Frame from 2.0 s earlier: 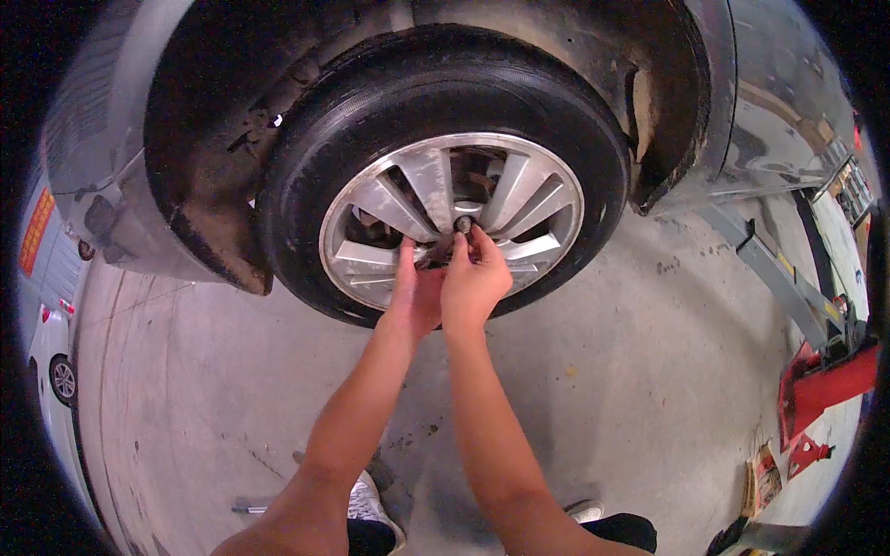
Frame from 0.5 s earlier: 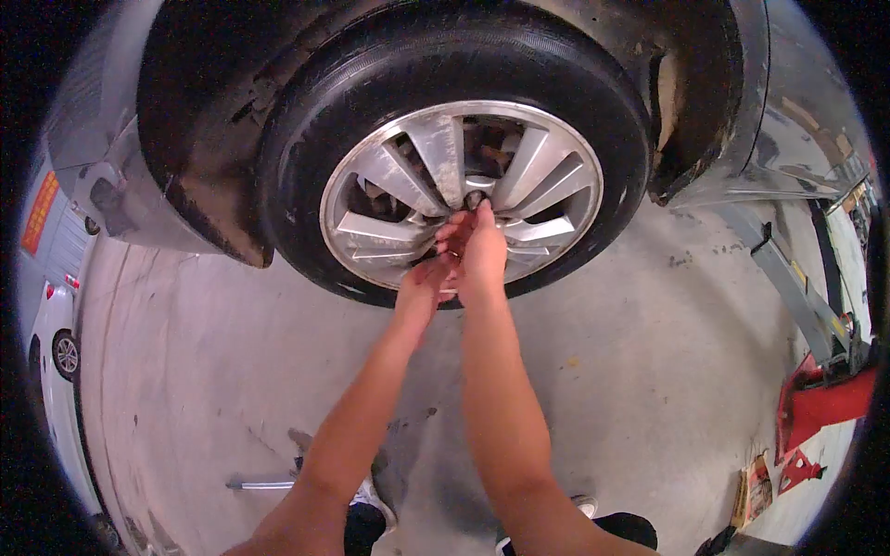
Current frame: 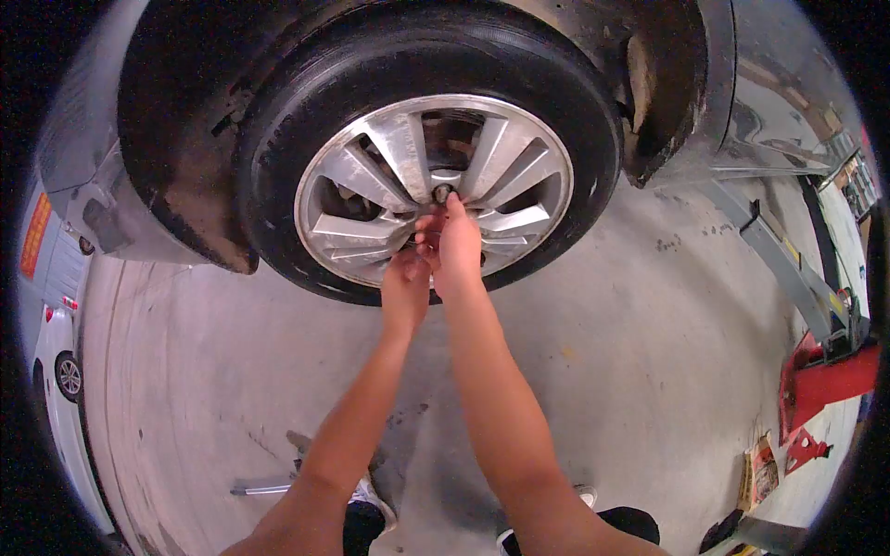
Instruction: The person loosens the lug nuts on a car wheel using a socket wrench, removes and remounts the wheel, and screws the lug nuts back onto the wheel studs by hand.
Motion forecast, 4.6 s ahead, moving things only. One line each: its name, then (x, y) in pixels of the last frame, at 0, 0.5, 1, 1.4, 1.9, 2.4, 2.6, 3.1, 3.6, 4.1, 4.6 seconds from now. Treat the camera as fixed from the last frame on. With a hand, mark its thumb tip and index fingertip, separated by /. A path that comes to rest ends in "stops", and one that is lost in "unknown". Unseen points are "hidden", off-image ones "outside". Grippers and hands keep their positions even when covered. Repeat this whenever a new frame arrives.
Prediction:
chrome lug nut: hidden (485, 374) (485, 374) (487, 375) (489, 300) (483, 252) (480, 248) (483, 245) (478, 239) (462, 238) (469, 235)
left hand: (424, 254)/(422, 254) (429, 254)/(421, 250) (457, 251)/(413, 248) (454, 243)/(413, 247) (453, 242)/(406, 240) (441, 237)/(412, 238) (440, 233)/(409, 237) (429, 231)/(404, 233) (436, 233)/(431, 240) (420, 231)/(438, 237) (443, 239)/(416, 246)
right hand: (459, 195)/(436, 213) (240, 493)/(264, 444) (453, 323)/(446, 326) (477, 379)/(491, 373) (479, 298)/(476, 306) (463, 245)/(466, 248) (462, 240)/(465, 244) (465, 240)/(470, 242) (465, 234)/(462, 247) (448, 239)/(454, 241) (465, 234)/(463, 248)

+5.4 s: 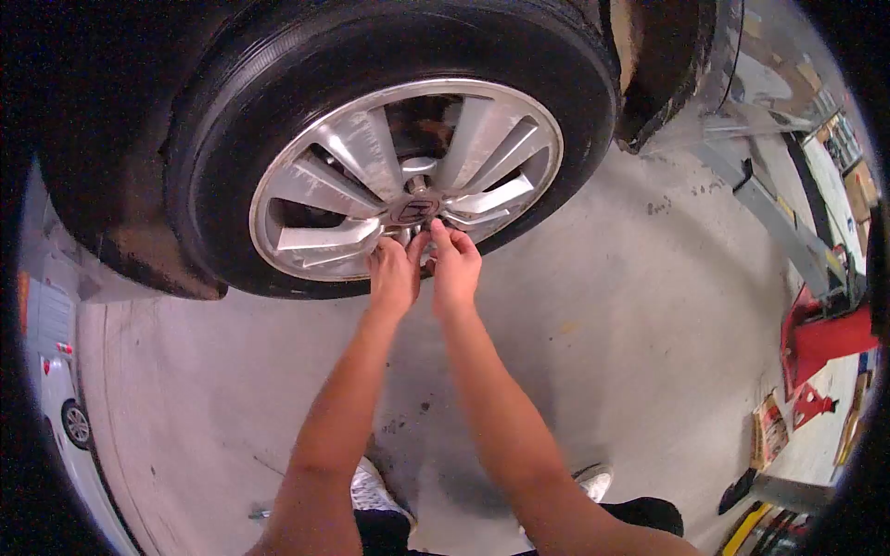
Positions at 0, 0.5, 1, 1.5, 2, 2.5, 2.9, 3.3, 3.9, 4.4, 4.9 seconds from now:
chrome lug nut: (474, 370) (474, 370) (474, 370) (474, 370) (474, 370) (474, 370) (471, 360) (414, 246) (395, 230) stops
left hand: (422, 236)/(389, 244) (423, 238)/(397, 249) (424, 237)/(395, 249) (424, 237)/(395, 248) (422, 238)/(391, 247) (428, 236)/(394, 244) (426, 234)/(390, 240) (417, 234)/(394, 237) (409, 232)/(401, 237) (413, 236)/(398, 237) (369, 242)/(385, 231)
right hand: (442, 222)/(435, 236) (445, 221)/(430, 236) (442, 221)/(434, 232) (440, 220)/(429, 232) (441, 219)/(432, 231) (468, 389)/(487, 375) (468, 361)/(483, 358) (400, 253)/(414, 248) (403, 224)/(386, 244) (401, 226)/(411, 239) (401, 233)/(390, 243)

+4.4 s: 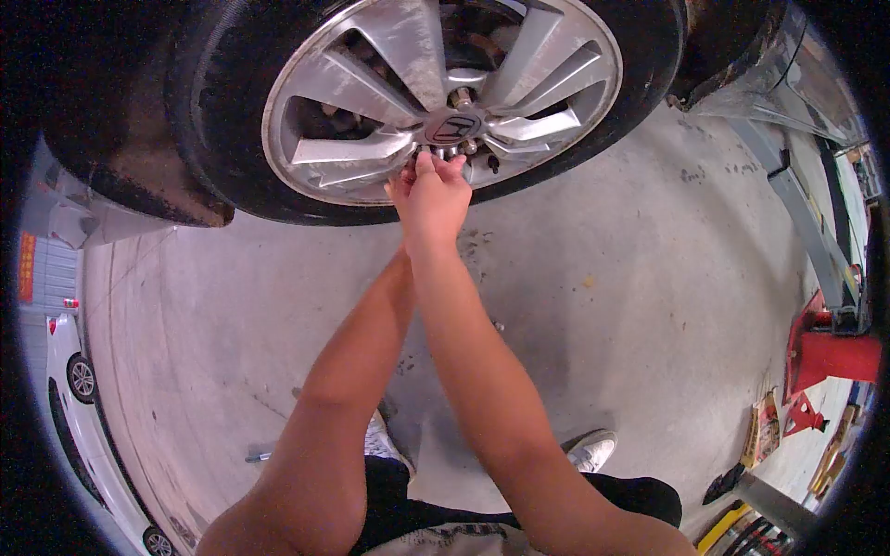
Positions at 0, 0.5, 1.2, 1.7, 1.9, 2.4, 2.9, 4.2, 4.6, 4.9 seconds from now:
chrome lug nut: hidden hidden hidden hidden (498, 329) (498, 329) (498, 329) (500, 320) (522, 153) (504, 127)
left hand: (442, 164)/(426, 164) (394, 166)/(412, 156) (421, 188)/(442, 163) (419, 191)/(442, 165) (423, 193)/(439, 165) (441, 184)/(426, 172) (428, 179)/(415, 168) (473, 172)/(415, 150) (473, 175)/(416, 149) (460, 170)/(414, 151)
right hand: (435, 147)/(443, 164) (434, 155)/(419, 166) (432, 160)/(446, 174) (435, 162)/(441, 177) (438, 164)/(430, 175) (437, 156)/(419, 178) (436, 146)/(414, 166) (502, 322)/(505, 317) (517, 159)/(529, 159) (499, 126)/(511, 122)

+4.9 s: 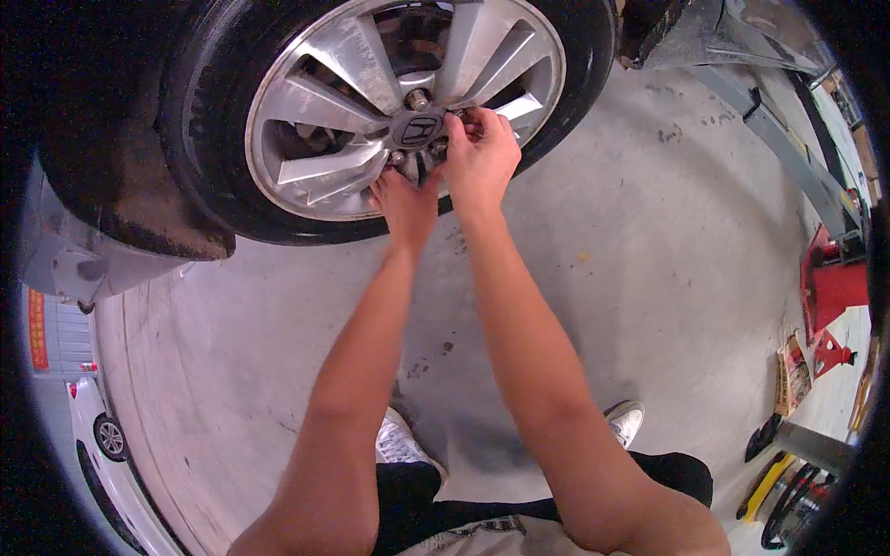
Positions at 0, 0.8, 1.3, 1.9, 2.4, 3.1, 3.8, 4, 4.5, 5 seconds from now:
chrome lug nut: (492, 315) (492, 315) (492, 315) (492, 315) (492, 315) (492, 315) (494, 269) (486, 194) (359, 151) (360, 141)
left hand: (436, 169)/(390, 159) (436, 154)/(414, 164) (427, 118)/(452, 124) (413, 123)/(450, 123) (415, 124)/(456, 122) (451, 116)/(457, 124) (451, 115)/(455, 119) (446, 117)/(441, 121) (362, 166)/(380, 157) (357, 169)/(375, 165)
right hand: (456, 118)/(468, 113) (456, 120)/(469, 123) (455, 119)/(468, 121) (470, 140)/(476, 117) (470, 145)/(478, 113) (517, 158)/(520, 145) (485, 268)/(498, 263) (485, 197)/(504, 195) (370, 147)/(391, 141) (369, 137)/(395, 144)

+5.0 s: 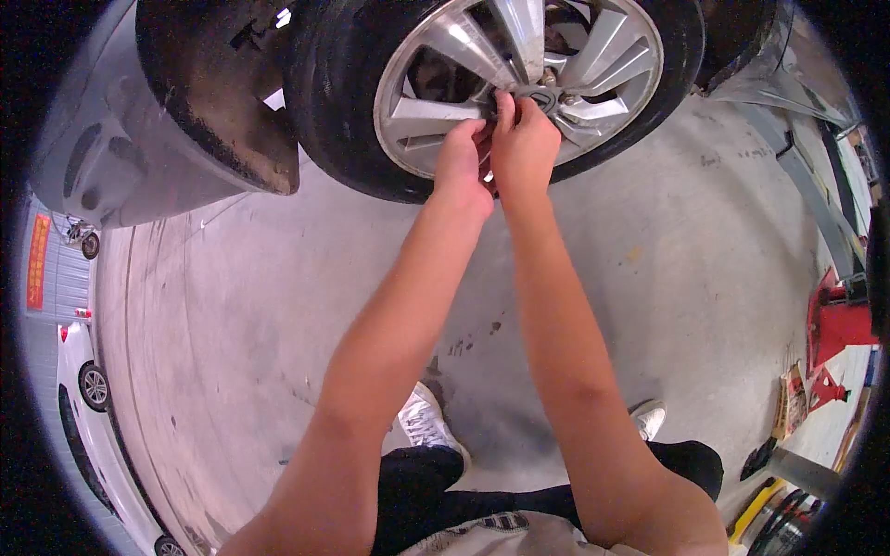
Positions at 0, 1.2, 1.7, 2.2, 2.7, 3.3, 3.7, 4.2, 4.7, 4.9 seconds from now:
chrome lug nut: (502, 95) (502, 85) (508, 83) (493, 82) (476, 89) (513, 77) hidden hidden hidden hidden
left hand: (478, 123)/(493, 125) (474, 111)/(500, 112) (478, 104)/(506, 103) (469, 97)/(506, 103) (481, 106)/(518, 113) (499, 64)/(474, 65) (531, 93)/(463, 61) (536, 86)/(464, 72) (539, 83)/(464, 58) (541, 79)/(462, 58)
right hand: (499, 96)/(515, 110) (498, 96)/(512, 111) (501, 102)/(517, 109) (506, 93)/(511, 110) (498, 109)/(512, 102) (504, 95)/(511, 112) (553, 127)/(550, 132) (586, 112)/(547, 117) (576, 107)/(549, 107) (581, 100)/(557, 99)

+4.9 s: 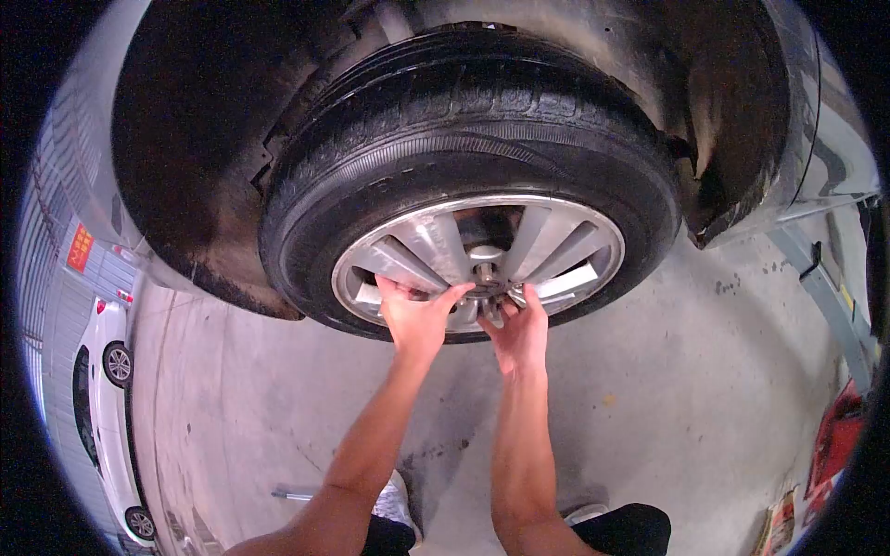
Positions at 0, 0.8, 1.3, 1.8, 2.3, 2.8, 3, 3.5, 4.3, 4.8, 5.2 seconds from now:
right hand: (530, 283)/(511, 276) (532, 285)/(504, 282) (479, 278)/(483, 284) (501, 280)/(484, 293) (495, 277)/(475, 292) (498, 276)/(474, 293) (501, 272)/(480, 290) (494, 270)/(479, 291) (490, 267)/(473, 291) (490, 270)/(478, 295) (489, 267)/(481, 287)

